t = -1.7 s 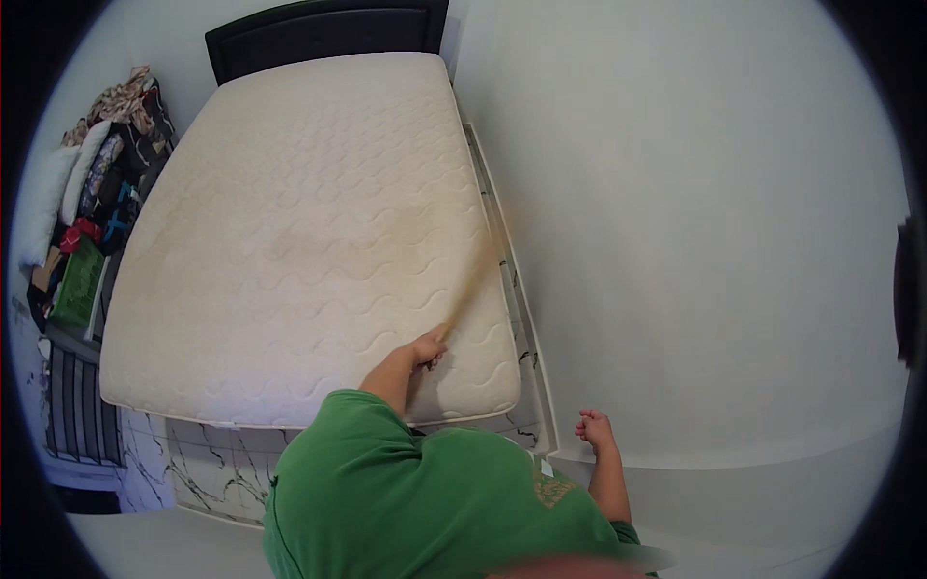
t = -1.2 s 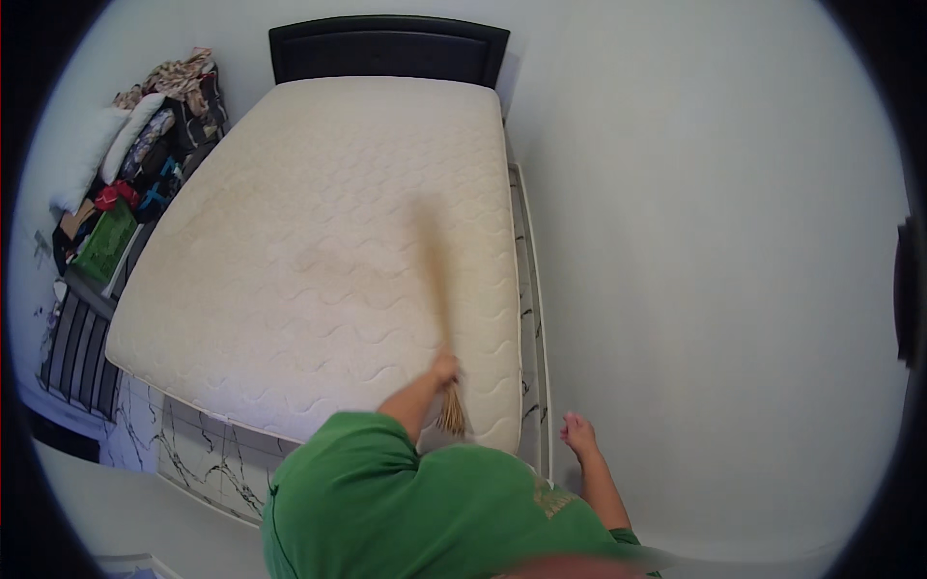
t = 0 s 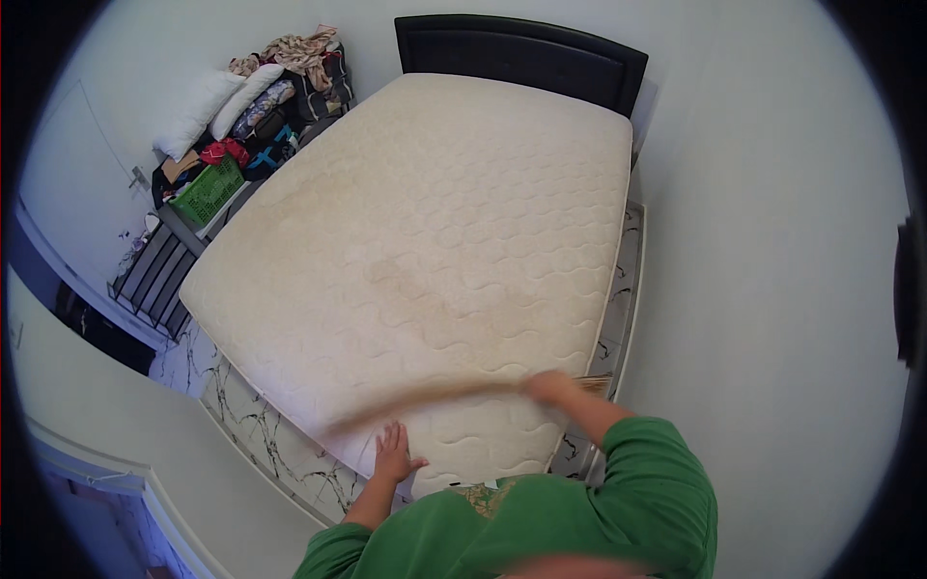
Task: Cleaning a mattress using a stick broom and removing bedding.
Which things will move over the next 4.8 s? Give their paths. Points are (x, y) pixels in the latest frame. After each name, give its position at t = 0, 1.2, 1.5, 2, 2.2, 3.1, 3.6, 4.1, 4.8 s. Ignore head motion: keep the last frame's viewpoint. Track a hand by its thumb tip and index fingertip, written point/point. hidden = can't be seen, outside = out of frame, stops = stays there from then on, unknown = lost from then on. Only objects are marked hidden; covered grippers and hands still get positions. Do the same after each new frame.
stick broom: (456, 389) (603, 292) (622, 313) (592, 322) (511, 327) (557, 246) (530, 208) (494, 195) (488, 280)
left hand: (427, 467)/(402, 431) (448, 478)/(433, 460) (450, 479)/(436, 461) (453, 483)/(432, 459) (454, 488)/(432, 462) (491, 430)/(458, 403) (501, 386)/(443, 378) (495, 394)/(437, 388) (494, 396)/(435, 390)
right hand: (536, 381)/(539, 378) (608, 352)/(608, 354) (652, 361)/(650, 357) (627, 370)/(628, 366) (574, 375)/(576, 376) (563, 302)/(561, 306) (549, 255)/(548, 261) (510, 232)/(512, 238) (553, 251)/(554, 251)

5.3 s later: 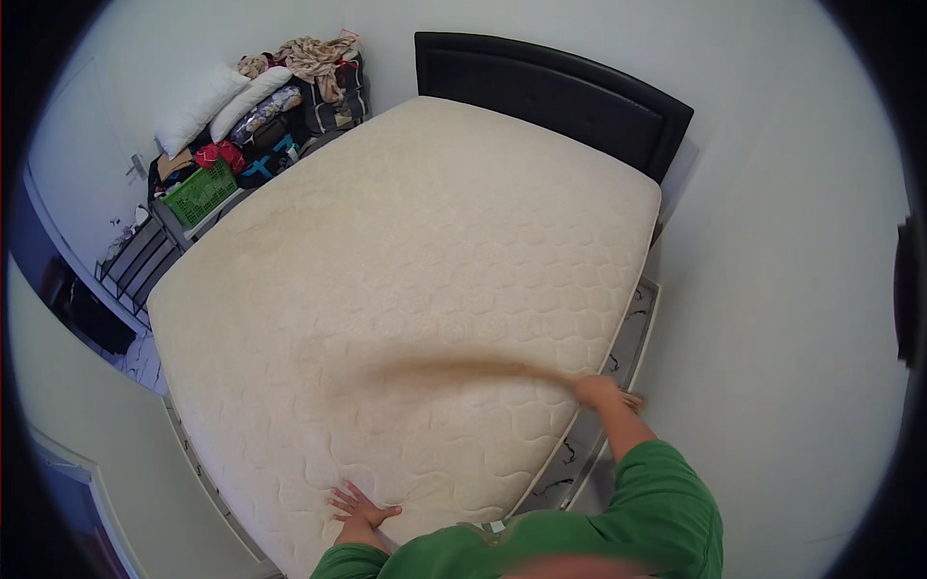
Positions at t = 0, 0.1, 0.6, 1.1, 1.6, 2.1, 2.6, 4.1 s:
stick broom: (500, 368) (618, 322) (629, 352) (602, 366) (598, 375) (612, 385) (641, 369) (603, 248)
left hand: (402, 512)/(344, 485) (401, 509)/(343, 482) (400, 510)/(342, 483) (377, 519)/(354, 492) (351, 525)/(316, 502) unknown
right hand: (572, 381)/(578, 381) (596, 362)/(596, 368) (596, 388)/(592, 394) (572, 407)/(571, 411) (566, 417)/(568, 418) (585, 422)/(585, 423) (613, 403)/(613, 407) (598, 291)/(598, 296)

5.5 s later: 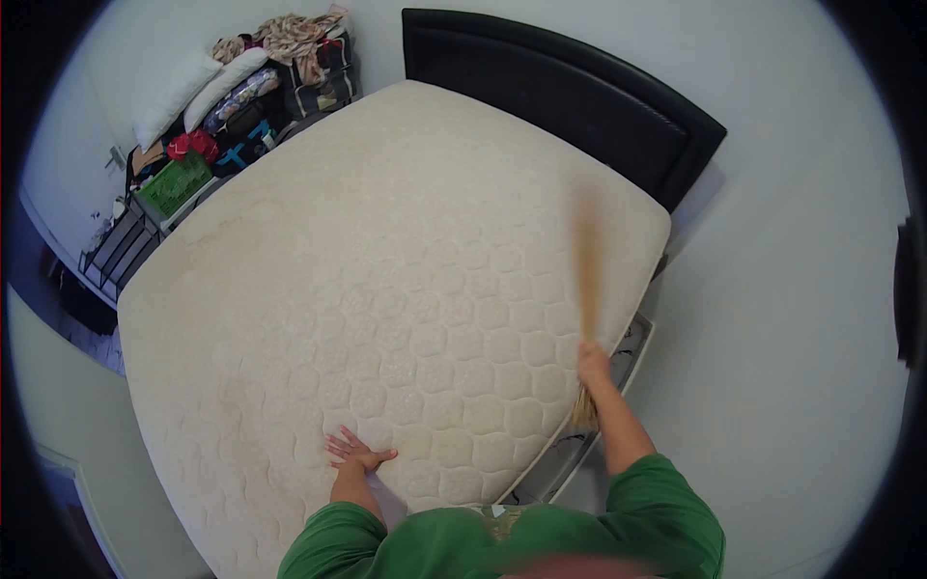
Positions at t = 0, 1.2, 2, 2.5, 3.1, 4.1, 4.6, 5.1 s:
stick broom: (588, 294) (522, 426) (475, 408) (451, 443) (531, 333) (590, 234) (670, 274) (702, 302)
left hand: (397, 454)/(337, 429) (371, 504)/(350, 465) (374, 507)/(340, 470) (377, 504)/(342, 470) (442, 464)/(399, 429) (426, 447)/(407, 440) (451, 442)/(419, 437) (428, 443)/(412, 415)
right hand: (579, 352)/(583, 353) (601, 451)/(606, 451) (563, 450)/(569, 441) (553, 450)/(560, 442) (595, 364)/(597, 368) (591, 272)/(588, 277) (650, 306)/(646, 312) (693, 319)/(688, 326)

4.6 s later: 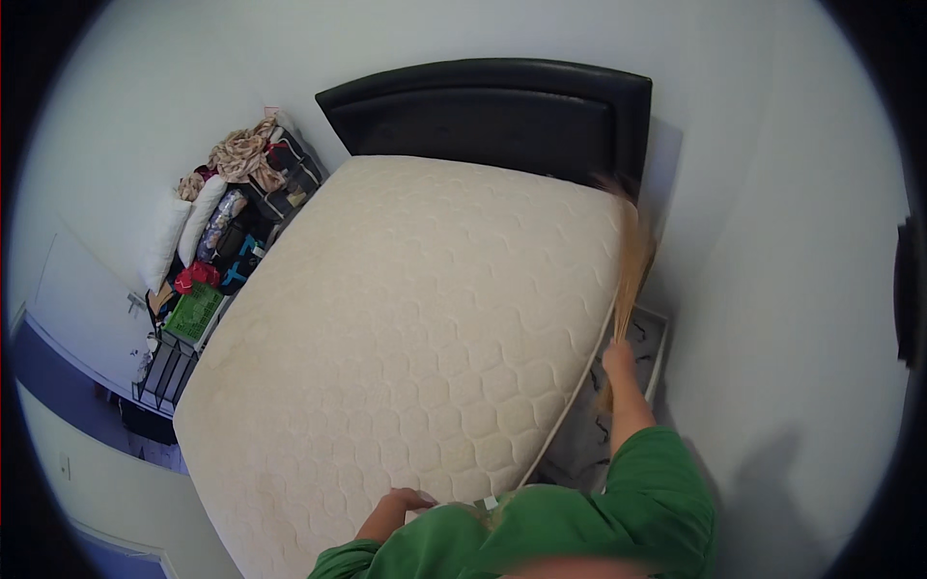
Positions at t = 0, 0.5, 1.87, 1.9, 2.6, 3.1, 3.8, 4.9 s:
stick broom: (627, 292) (667, 321) (621, 344) (631, 340) (654, 308) (641, 317) (623, 388) (603, 429)
left hand: (435, 504)/(414, 499) (428, 502)/(412, 480) unknown
right hand: (607, 340)/(609, 344) (657, 347)/(657, 352) (615, 372)/(612, 383) (613, 368)/(608, 380) (606, 393)/(611, 396) (600, 402)/(602, 409) (585, 431)/(584, 436) (568, 465)/(574, 467)

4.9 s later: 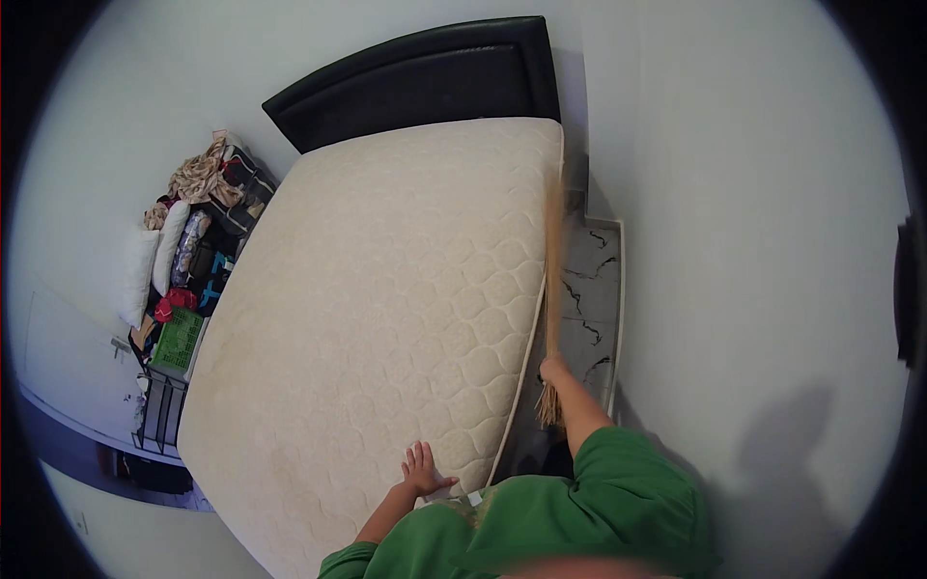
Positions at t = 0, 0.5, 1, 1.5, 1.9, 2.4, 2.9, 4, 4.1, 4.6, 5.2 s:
stick broom: (553, 297) (526, 336) (532, 341) (545, 376) (545, 391) (546, 404) (557, 370) (512, 412) (524, 461) (539, 454) (556, 415)
right hand: (539, 342)/(546, 343) (527, 371)/(532, 369) (529, 377)/(532, 377) (539, 399)/(537, 400) (533, 422)/(536, 419) (535, 445)/(542, 438) (532, 437)/(541, 433) (521, 469)/(531, 461) (520, 475)/(526, 469) (526, 485)/(534, 479) (515, 507)/(522, 498)

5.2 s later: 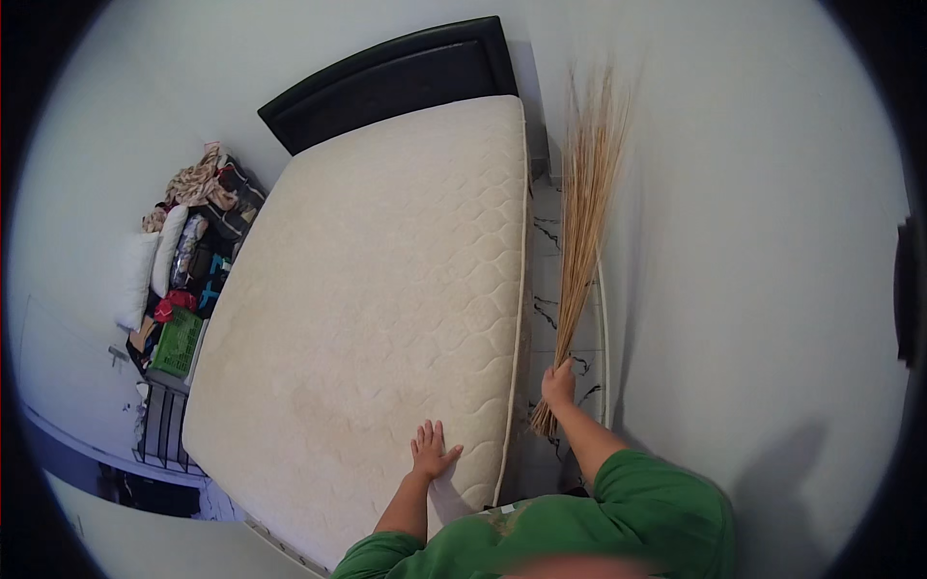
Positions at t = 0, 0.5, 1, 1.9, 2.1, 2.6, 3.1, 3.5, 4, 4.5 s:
stick broom: (578, 268) (543, 330) (538, 372) (549, 413) (573, 334) (590, 312) (567, 373) (591, 354) (464, 425) (535, 474)
right hand: (553, 372)/(558, 365) (548, 422)/(550, 417) (544, 407)/(546, 402) (543, 429)/(545, 428) (548, 413)/(551, 410) (559, 425)/(563, 418) (568, 456)/(574, 447) (569, 466)/(577, 454) (505, 526)/(519, 512) (554, 523)/(562, 512)

